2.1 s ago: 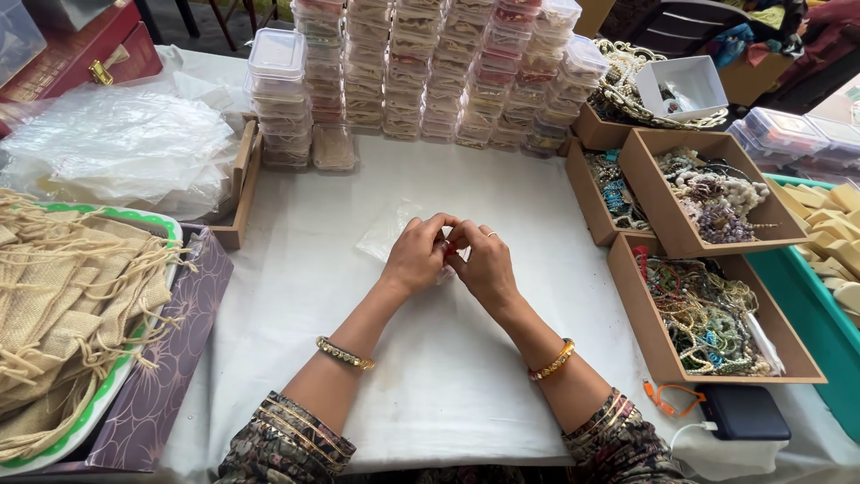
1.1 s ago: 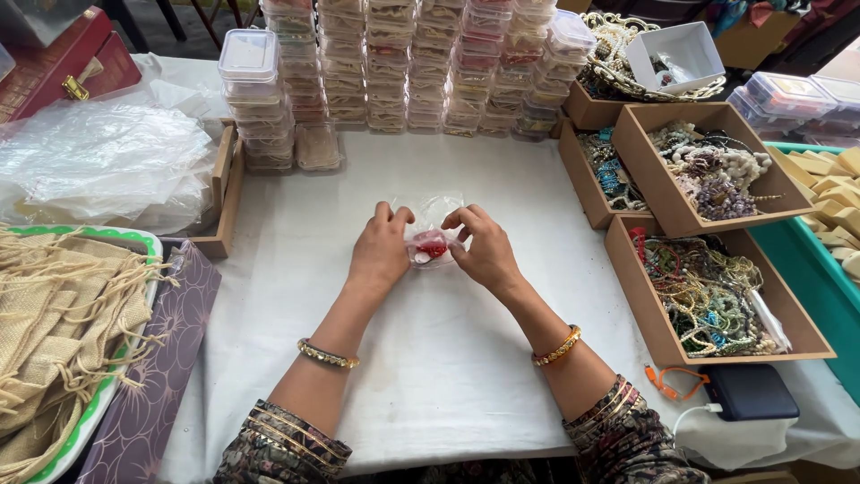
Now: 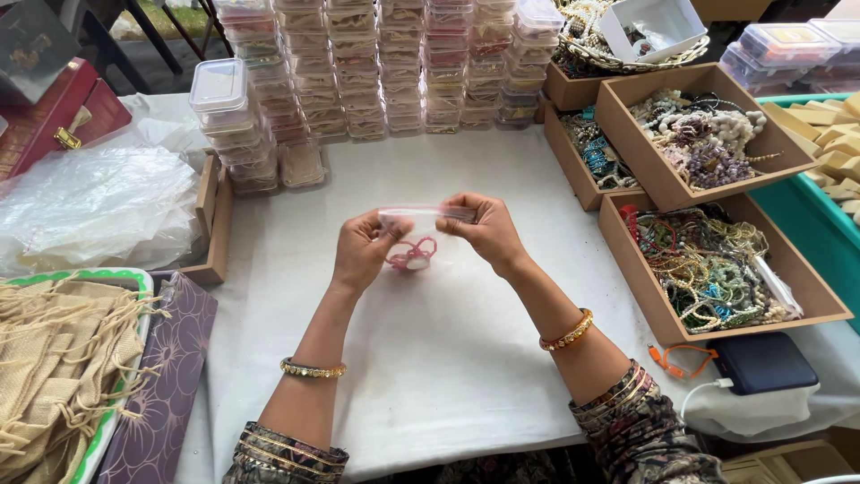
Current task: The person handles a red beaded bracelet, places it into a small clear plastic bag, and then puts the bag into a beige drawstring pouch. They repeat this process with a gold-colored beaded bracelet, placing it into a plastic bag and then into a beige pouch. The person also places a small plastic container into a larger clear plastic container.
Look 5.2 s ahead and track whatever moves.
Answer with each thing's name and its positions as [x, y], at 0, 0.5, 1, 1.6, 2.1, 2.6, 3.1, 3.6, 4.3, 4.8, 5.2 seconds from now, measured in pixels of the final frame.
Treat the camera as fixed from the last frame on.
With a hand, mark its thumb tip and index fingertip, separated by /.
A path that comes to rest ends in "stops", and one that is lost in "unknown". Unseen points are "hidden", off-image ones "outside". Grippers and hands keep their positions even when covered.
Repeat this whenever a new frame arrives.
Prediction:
red beaded bracelet: [411, 254] [409, 255] [424, 242] [418, 248] [424, 234] [423, 248] [429, 266] [433, 237] [435, 251] [429, 242] [427, 239]
small clear zip bag: [423, 238] [406, 222] [398, 208] [417, 223] [427, 230] [430, 246] [432, 256] [429, 231] stops
left hand: [412, 228]/[413, 222] [400, 220]/[402, 213] [401, 221]/[410, 215] [409, 231]/[408, 232] [409, 235]/[405, 236] [413, 253]/[403, 218] [431, 260]/[421, 255] [423, 227]/[421, 226] [417, 233]/[424, 225] [398, 233]/[408, 232] [431, 244]/[434, 237]
right hand: [436, 226]/[438, 212] [438, 233]/[435, 223] [433, 226]/[435, 220] [439, 223]/[442, 221] [454, 227]/[455, 226] [448, 241]/[458, 205] [436, 236]/[439, 212] [440, 222]/[449, 231] [449, 233]/[440, 225] [437, 230]/[427, 229] [436, 232]/[439, 192]

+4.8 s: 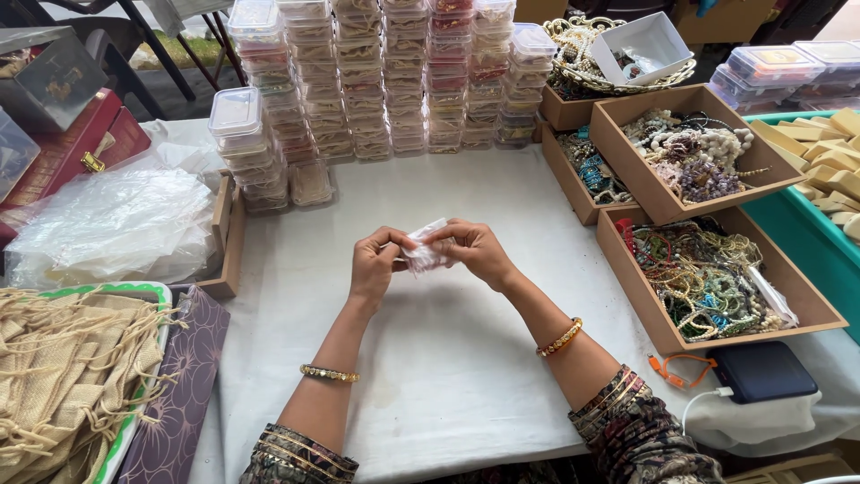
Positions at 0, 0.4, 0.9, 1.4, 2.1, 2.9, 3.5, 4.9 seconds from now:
small clear zip bag: [426, 249] [426, 251] [413, 234] [424, 241] [423, 258] [432, 259] [429, 260] [431, 242]
beige drawstring pouch: hidden hidden hidden hidden hidden outside outside [391, 226]
beige drawstring pouch: hidden hidden hidden hidden hidden hidden outside [36, 263]
left hand: [396, 247]/[406, 246] [429, 257]/[431, 250] [418, 249]/[417, 232] [420, 242]/[420, 235] [417, 253]/[410, 239] outside outside [419, 235]/[417, 233]
right hand: [434, 244]/[424, 243] [433, 245]/[435, 207] [424, 274]/[413, 226] [430, 250]/[431, 221] [430, 267]/[423, 250] [434, 265]/[426, 249] [428, 268]/[423, 250] [447, 243]/[430, 244]

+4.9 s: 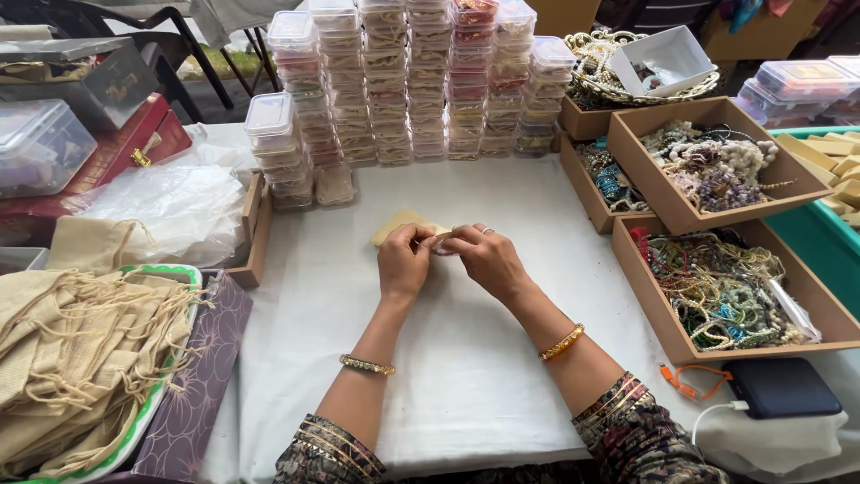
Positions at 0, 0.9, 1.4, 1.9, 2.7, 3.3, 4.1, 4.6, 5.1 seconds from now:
small clear zip bag: [442, 245] [460, 228] [443, 237] hidden hidden hidden hidden hidden hidden
beige drawstring pouch: [404, 229] [442, 233] [443, 264] [445, 262] [444, 243] [458, 268] [462, 264] [451, 256] [459, 258]
left hand: [431, 238]/[430, 237] [421, 248]/[439, 235] [439, 249]/[437, 241] [444, 243]/[432, 221] [438, 241]/[432, 234] [448, 253]/[440, 251] [453, 262]/[442, 243] [446, 265]/[443, 251] [399, 278]/[396, 258]
right hand: [457, 247]/[441, 247] [454, 235]/[471, 215] [451, 240]/[446, 237] [450, 245]/[457, 235] [460, 228]/[463, 223] [468, 264]/[467, 256] [467, 264]/[467, 233] [459, 274]/[449, 244] [458, 264]/[462, 247]

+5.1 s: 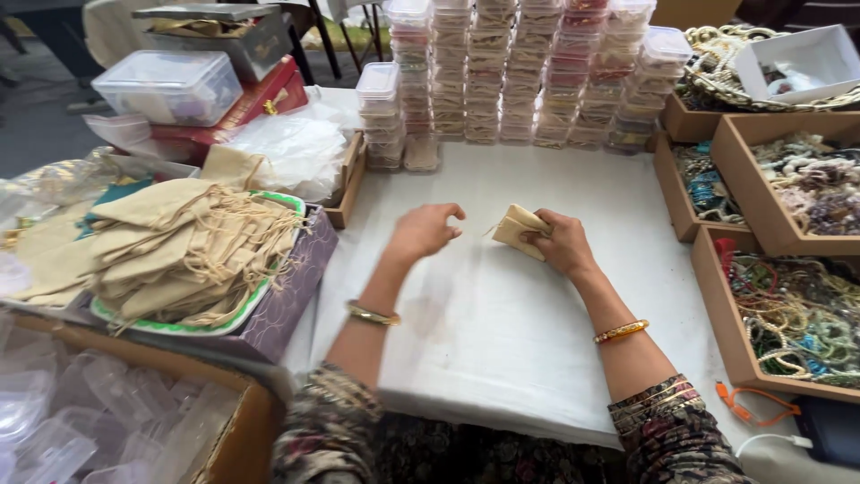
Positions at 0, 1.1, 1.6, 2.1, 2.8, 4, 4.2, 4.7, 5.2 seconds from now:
beige drawstring pouch: [521, 230] [528, 219] [534, 222] [566, 212] [538, 227] [546, 219] [551, 211] [523, 225] [513, 236]
small clear plastic container: hidden hidden [100, 309] [487, 236] [499, 231] [505, 228] [510, 231] stops
left hand: [460, 235]/[461, 218] [159, 351]/[128, 332] [29, 324]/[46, 245] [470, 220]/[453, 207] [487, 257]/[510, 202] [504, 250]/[502, 210] [497, 253]/[504, 209] [499, 263]/[499, 178] [492, 259]/[495, 184]
right hand: [519, 236]/[527, 221] [526, 222]/[530, 206] [534, 227]/[538, 210] [565, 216]/[570, 202] [540, 230]/[536, 219] [547, 218]/[545, 212] [551, 212]/[547, 204] [530, 230]/[530, 215] [536, 231]/[526, 222]

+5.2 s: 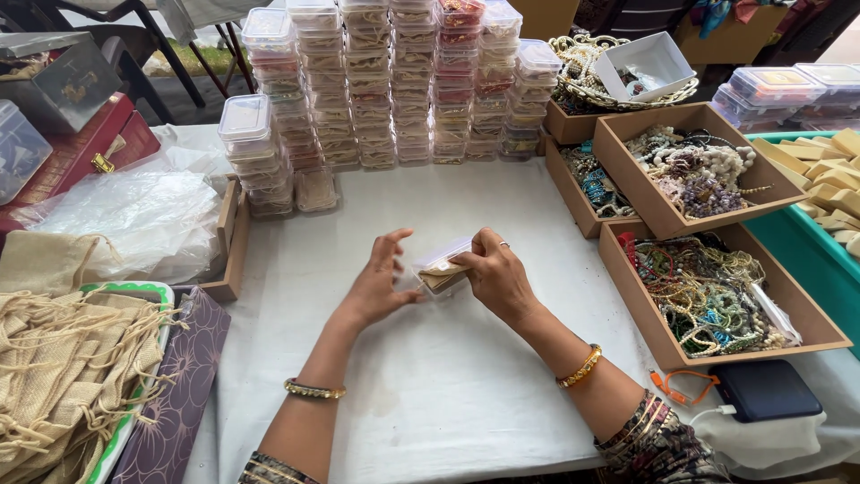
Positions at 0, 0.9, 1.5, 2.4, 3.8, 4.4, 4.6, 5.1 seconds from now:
beige drawstring pouch: [443, 274] [444, 250] [441, 253] [447, 259] [440, 274] [438, 273] [438, 271] [436, 264]
small clear plastic container: [445, 270] [444, 247] [442, 250] [447, 255] [440, 270] [439, 269] [438, 266] [436, 261]
left hand: [427, 303]/[414, 225] [417, 289]/[442, 264] [415, 289]/[439, 252] [418, 275]/[435, 249] [421, 271]/[423, 262] [426, 275]/[426, 257] [418, 272]/[419, 281] [417, 280]/[425, 276]
right hand: [465, 264]/[453, 258] [475, 257]/[460, 241] [470, 255]/[466, 251] [471, 254]/[480, 242] [462, 275]/[450, 258] [455, 285]/[447, 260] [453, 278]/[449, 256] [456, 264]/[464, 249]

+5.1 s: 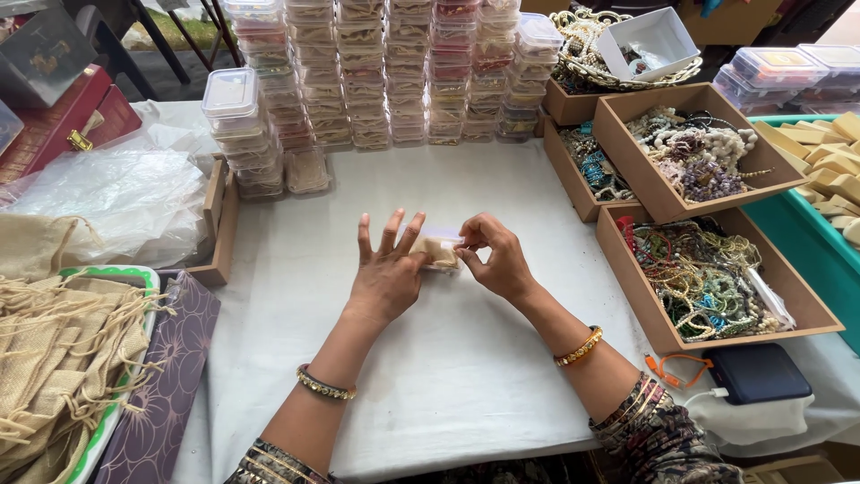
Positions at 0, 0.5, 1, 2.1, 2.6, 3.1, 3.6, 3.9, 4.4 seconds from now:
beige drawstring pouch: [435, 251] [431, 249] [428, 246] [430, 251] [429, 249] [431, 248] [344, 189] [305, 162] [302, 158]
small clear plastic container: [435, 247] [431, 245] [428, 246] [430, 249] [428, 251] [431, 251] [342, 190] [305, 164] [302, 159]
left hand: [415, 268]/[424, 263] [407, 274]/[420, 262] [396, 263]/[405, 259] [388, 256]/[399, 249] [412, 276]/[408, 263] [414, 278]/[409, 241] [359, 217]/[336, 197] [322, 187]/[301, 176] [316, 199]/[308, 157]
right hand: [455, 251]/[464, 236] [463, 259]/[452, 225] [464, 272]/[437, 223] [475, 243]/[458, 225] [455, 276]/[450, 256] [453, 275]/[455, 252] [454, 280]/[446, 229] [450, 275]/[442, 245] [451, 277]/[445, 262]

